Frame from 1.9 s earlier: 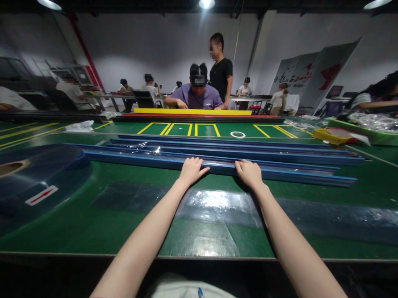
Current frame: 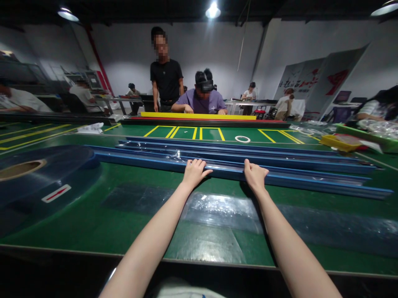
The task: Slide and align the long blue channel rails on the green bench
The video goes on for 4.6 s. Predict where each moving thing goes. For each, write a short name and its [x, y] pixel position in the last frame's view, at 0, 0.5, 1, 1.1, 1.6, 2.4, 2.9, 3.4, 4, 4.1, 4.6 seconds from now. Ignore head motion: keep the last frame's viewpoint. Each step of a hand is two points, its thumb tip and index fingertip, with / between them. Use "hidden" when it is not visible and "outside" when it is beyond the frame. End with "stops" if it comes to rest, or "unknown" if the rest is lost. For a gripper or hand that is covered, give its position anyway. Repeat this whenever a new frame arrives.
right hand: [246, 161]/[242, 173] [252, 165]/[249, 174] [251, 166]/[249, 173] [251, 167]/[249, 173] [239, 167]/[239, 174] [229, 173]/[231, 175] stops

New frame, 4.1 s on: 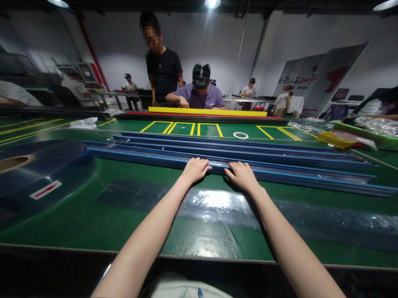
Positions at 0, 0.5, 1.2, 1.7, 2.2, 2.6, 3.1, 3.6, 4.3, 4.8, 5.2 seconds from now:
long blue channel rail: [222, 167] [222, 167] [222, 167] [222, 166] [222, 166] [223, 167] [226, 167] [229, 168] stops
right hand: [225, 169]/[229, 171] [225, 170]/[229, 172] [224, 168]/[225, 169] [226, 167]/[227, 168] [226, 167]/[227, 168] [227, 167]/[227, 169] [234, 167]/[234, 170] [246, 169]/[245, 172] [239, 167]/[244, 172] [225, 167]/[227, 169] [228, 167]/[231, 170]

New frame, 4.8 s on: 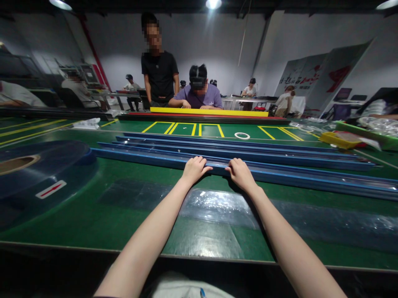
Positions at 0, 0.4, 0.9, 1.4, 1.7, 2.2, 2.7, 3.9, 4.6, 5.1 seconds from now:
right hand: [226, 168]/[228, 169] [230, 168]/[232, 170] [243, 169]/[246, 173] stops

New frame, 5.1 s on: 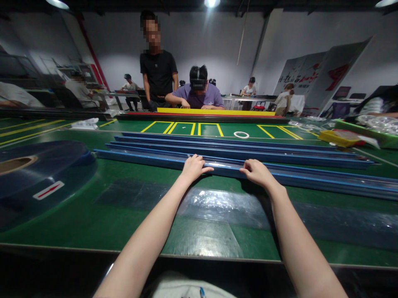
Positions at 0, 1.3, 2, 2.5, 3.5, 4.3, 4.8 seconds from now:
right hand: [241, 169]/[244, 172] [240, 169]/[244, 172] [241, 169]/[243, 172] [240, 169]/[242, 172] [230, 166]/[233, 171] stops

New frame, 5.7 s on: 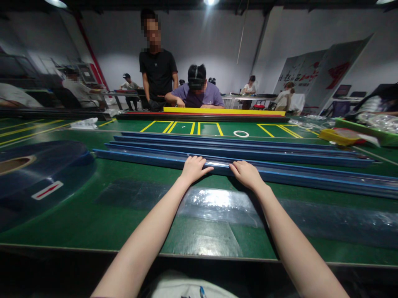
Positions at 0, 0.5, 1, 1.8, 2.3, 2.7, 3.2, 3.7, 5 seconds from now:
right hand: [230, 166]/[233, 171] [230, 166]/[232, 171] [230, 166]/[233, 170] [230, 166]/[233, 170] [229, 165]/[232, 170] [221, 160]/[225, 165] [222, 156]/[222, 164] [237, 157]/[238, 165] [227, 159]/[229, 167]

